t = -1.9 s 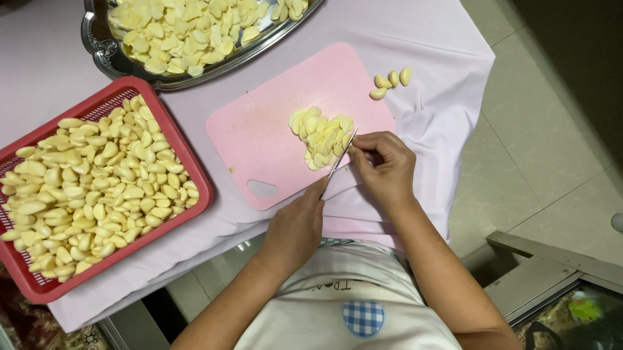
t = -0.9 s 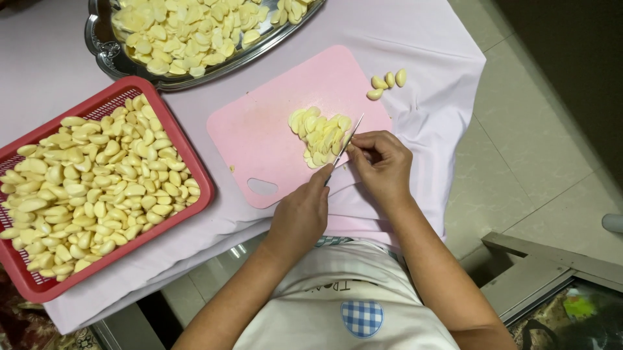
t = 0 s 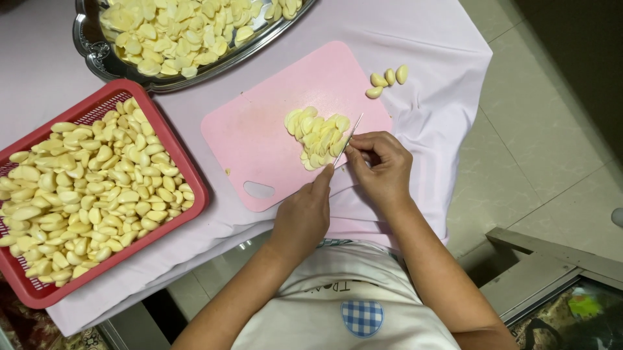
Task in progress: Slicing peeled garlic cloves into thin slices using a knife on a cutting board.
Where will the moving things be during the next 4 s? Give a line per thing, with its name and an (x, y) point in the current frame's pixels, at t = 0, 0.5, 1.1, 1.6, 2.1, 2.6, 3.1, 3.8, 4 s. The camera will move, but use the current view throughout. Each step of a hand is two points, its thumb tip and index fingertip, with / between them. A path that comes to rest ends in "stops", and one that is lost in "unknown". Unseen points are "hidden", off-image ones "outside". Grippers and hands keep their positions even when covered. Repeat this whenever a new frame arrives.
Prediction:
small paring knife: (343, 150) (344, 149) (335, 163) (343, 151) (333, 153) (334, 160) (332, 158) (334, 160) (336, 162)
partly sliced garlic clove: (347, 147) (348, 147) (348, 146) (348, 145) (348, 140) outside hidden hidden hidden
peeled garlic clove: (374, 92) (374, 92) (374, 92) (374, 92) (374, 92) (373, 92) (372, 91) (362, 135) (354, 146)
left hand: (323, 193)/(326, 168) (322, 191)/(327, 166) (316, 206)/(320, 179) (322, 192)/(327, 167) (317, 187)/(318, 157) (324, 188)/(321, 157) (317, 189)/(316, 157) (321, 193)/(318, 161) (323, 195)/(322, 166)
right hand: (347, 147)/(352, 143) (349, 147)/(353, 143) (350, 147)/(353, 143) (349, 147)/(353, 142) (346, 142)/(351, 133) outside (372, 84)/(368, 72) (364, 145)/(364, 126) (351, 154)/(355, 135)

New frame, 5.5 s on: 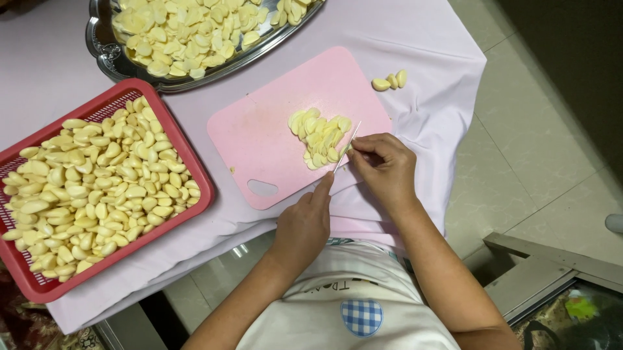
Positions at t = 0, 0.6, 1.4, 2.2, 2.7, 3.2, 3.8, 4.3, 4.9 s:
left hand: (325, 200)/(328, 176) (325, 194)/(329, 168) (326, 199)/(329, 174) (325, 198)/(329, 170) (324, 201)/(328, 176) (323, 190)/(327, 165) (324, 200)/(327, 174) (326, 198)/(329, 173) (326, 189)/(331, 164)

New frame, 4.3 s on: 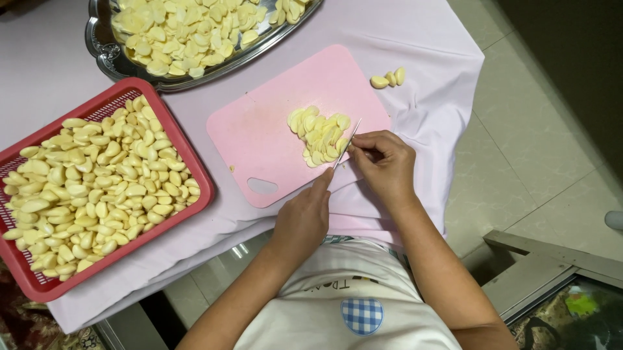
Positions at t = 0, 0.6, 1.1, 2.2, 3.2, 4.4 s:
left hand: (325, 196)/(328, 171) (326, 187)/(330, 162) (324, 198)/(327, 172) (326, 187)/(331, 161) (327, 189)/(331, 164) (319, 185)/(320, 161)

